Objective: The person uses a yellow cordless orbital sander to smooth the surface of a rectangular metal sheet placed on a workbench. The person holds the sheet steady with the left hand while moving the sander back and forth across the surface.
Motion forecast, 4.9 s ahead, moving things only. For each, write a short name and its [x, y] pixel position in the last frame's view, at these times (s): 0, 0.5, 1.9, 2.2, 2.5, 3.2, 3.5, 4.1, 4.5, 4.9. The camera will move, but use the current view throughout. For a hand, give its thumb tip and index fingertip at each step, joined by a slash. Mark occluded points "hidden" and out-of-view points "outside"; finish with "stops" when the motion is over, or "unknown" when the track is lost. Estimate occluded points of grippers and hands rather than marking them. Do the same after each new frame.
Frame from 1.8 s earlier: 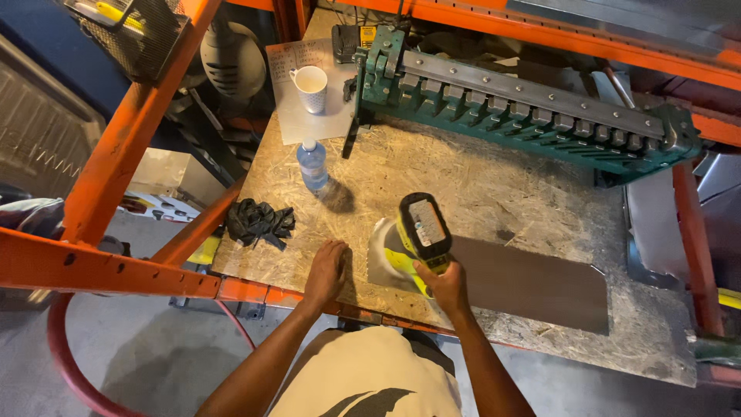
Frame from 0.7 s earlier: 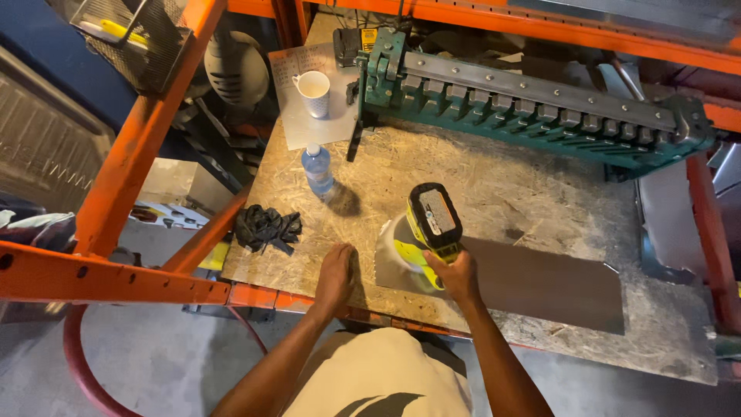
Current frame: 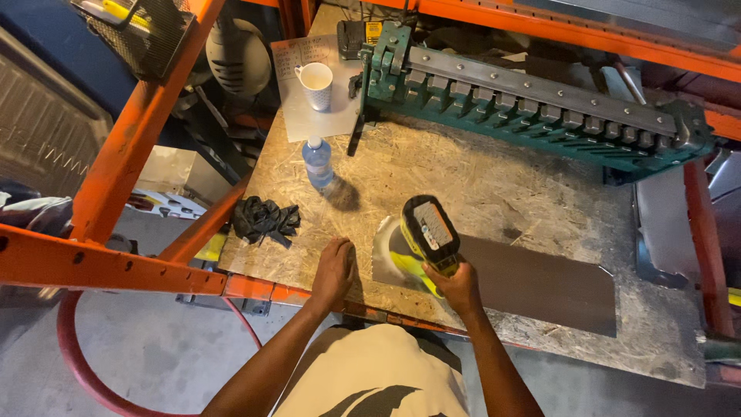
yellow cordless orbital sander: [421, 243] [444, 237] [457, 254] [463, 248] [461, 263] [480, 261] [481, 257] [498, 259] [516, 262] [520, 275]
left hand: [352, 265]/[352, 244] [363, 261]/[355, 240] [378, 276]/[382, 243] [381, 280]/[383, 243] [382, 280]/[383, 241] stops
right hand: [426, 264]/[435, 264] [440, 258]/[445, 268] [460, 280]/[466, 275] [458, 273]/[464, 273] [462, 293]/[474, 285] [484, 288]/[490, 282] [483, 288]/[490, 278] [500, 289]/[504, 284] [518, 287]/[524, 290] [526, 307]/[529, 300]

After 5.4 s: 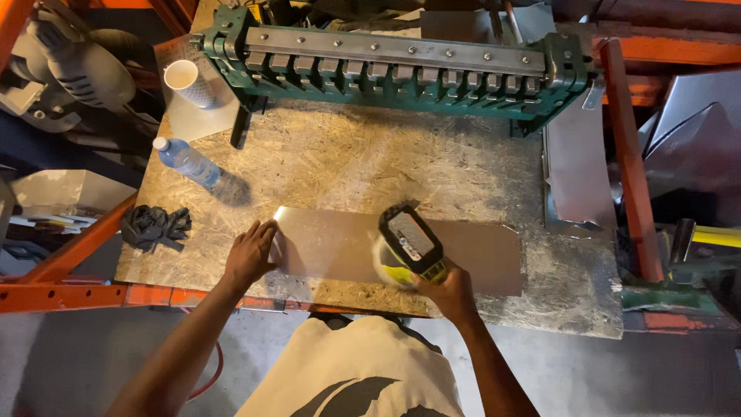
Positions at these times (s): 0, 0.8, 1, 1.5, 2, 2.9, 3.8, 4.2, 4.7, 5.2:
yellow cordless orbital sander: [408, 248] [442, 234] [431, 244] [458, 239] [474, 240] [485, 257] [524, 246] [536, 249] [541, 249] [524, 245]
right hand: [413, 283]/[423, 266] [439, 261]/[449, 251] [433, 271]/[444, 259] [449, 262]/[463, 258] [471, 265]/[481, 260] [485, 284]/[501, 283] [520, 265]/[533, 272] [537, 272]/[548, 277] [538, 269]/[551, 278] [521, 268]/[535, 276]

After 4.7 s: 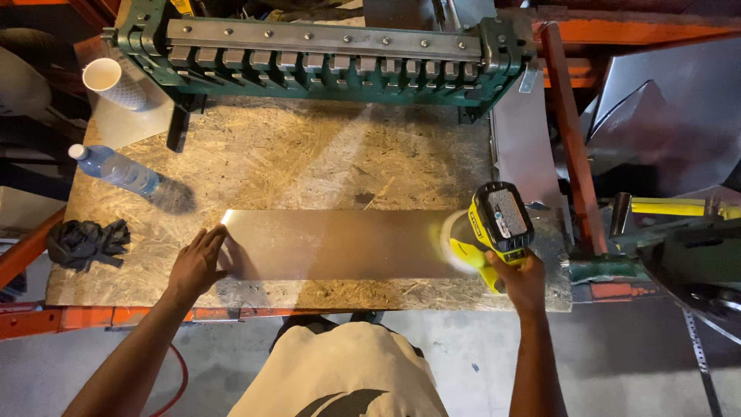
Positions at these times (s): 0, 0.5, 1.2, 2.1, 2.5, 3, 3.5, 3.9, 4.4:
yellow cordless orbital sander: [489, 232] [473, 228] [465, 225] [451, 226] [439, 237] [424, 243] [415, 241] [406, 235] [389, 239]
right hand: [486, 251]/[499, 259] [471, 252]/[485, 258] [463, 247]/[475, 252] [447, 249]/[460, 253] [441, 261]/[454, 262] [429, 269]/[438, 265] [419, 267]/[427, 257] [408, 261]/[417, 255] [387, 267]/[403, 251]

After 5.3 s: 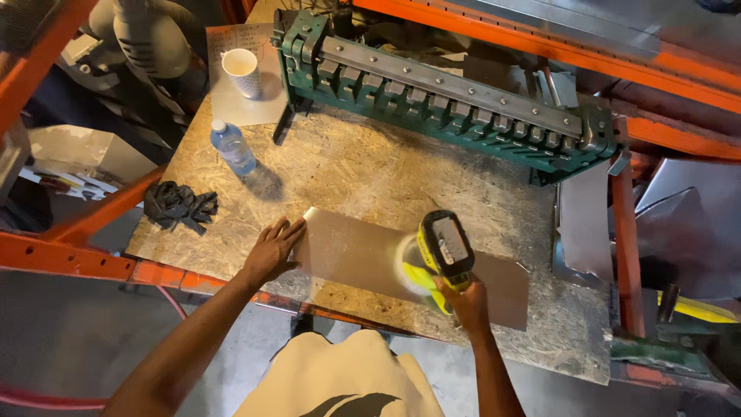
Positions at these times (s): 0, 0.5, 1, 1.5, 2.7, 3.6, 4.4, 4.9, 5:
yellow cordless orbital sander: [437, 257] [423, 255] [415, 252] [408, 249] [365, 248] [343, 234] [329, 231] [325, 236] [324, 237]
left hand: [296, 267]/[307, 227] [296, 268]/[305, 229] [295, 268]/[305, 228] [296, 267]/[307, 228] [292, 268]/[302, 227] [278, 266]/[279, 225] [258, 259]/[262, 234] stops
right hand: [434, 283]/[445, 273] [421, 278]/[431, 277] [415, 273]/[422, 279] [404, 274]/[414, 274] [363, 271]/[377, 270] [341, 256]/[353, 254] [330, 258]/[342, 252] [328, 265]/[341, 257] [324, 265]/[337, 259]

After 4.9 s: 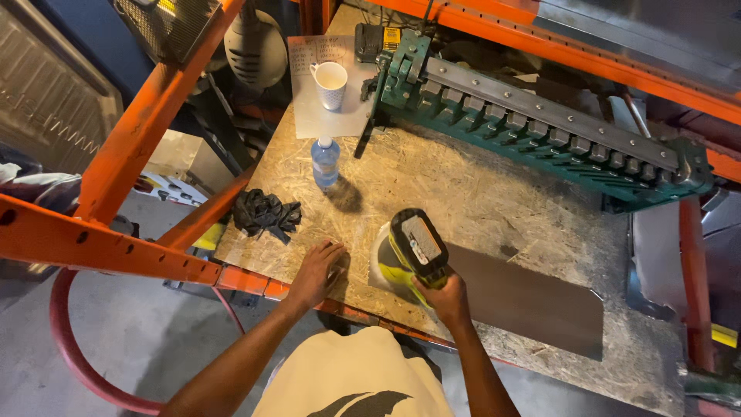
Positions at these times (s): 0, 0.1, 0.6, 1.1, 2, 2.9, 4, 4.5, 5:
yellow cordless orbital sander: [412, 254] [414, 256] [411, 262] [422, 263] [438, 267] [612, 370] [640, 390] [703, 407] outside
rectangular metal sheet: [489, 290] [489, 290] [489, 290] [489, 290] [489, 290] [490, 289] [486, 291] [503, 292] [542, 256]
left hand: [342, 273]/[347, 251] [341, 272]/[346, 250] [344, 270]/[347, 250] [343, 270]/[346, 251] [350, 278]/[354, 258] [411, 264]/[416, 227] [404, 267]/[413, 222] [429, 243]/[431, 238] [471, 211]/[469, 204]
right hand: [417, 284]/[427, 276] [416, 284]/[426, 278] [409, 291]/[422, 285] [421, 289]/[431, 285] [438, 290]/[445, 292] [592, 402]/[607, 404] outside outside outside

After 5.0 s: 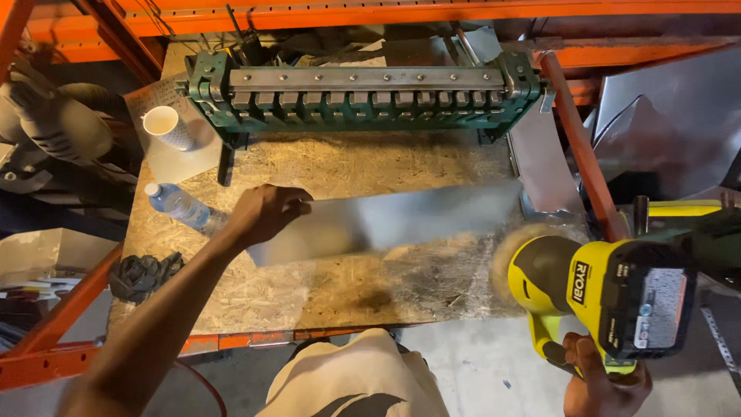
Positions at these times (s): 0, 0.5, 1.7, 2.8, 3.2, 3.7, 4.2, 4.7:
yellow cordless orbital sander: [596, 299] [596, 308] [523, 268] [487, 241] [487, 243] [483, 243] [485, 248] [473, 248]
rectangular metal sheet: [388, 222] [379, 225] [360, 257] stops
left hand: [308, 207]/[310, 199] [294, 264]/[311, 248] [264, 284]/[262, 267] [266, 293]/[265, 272] stops
right hand: [581, 338]/[597, 334] [578, 349]/[598, 335] [519, 299]/[531, 295] [482, 256]/[493, 264] [482, 259]/[494, 267] [476, 260]/[489, 264] [480, 264]/[495, 271] [472, 270]/[484, 276]

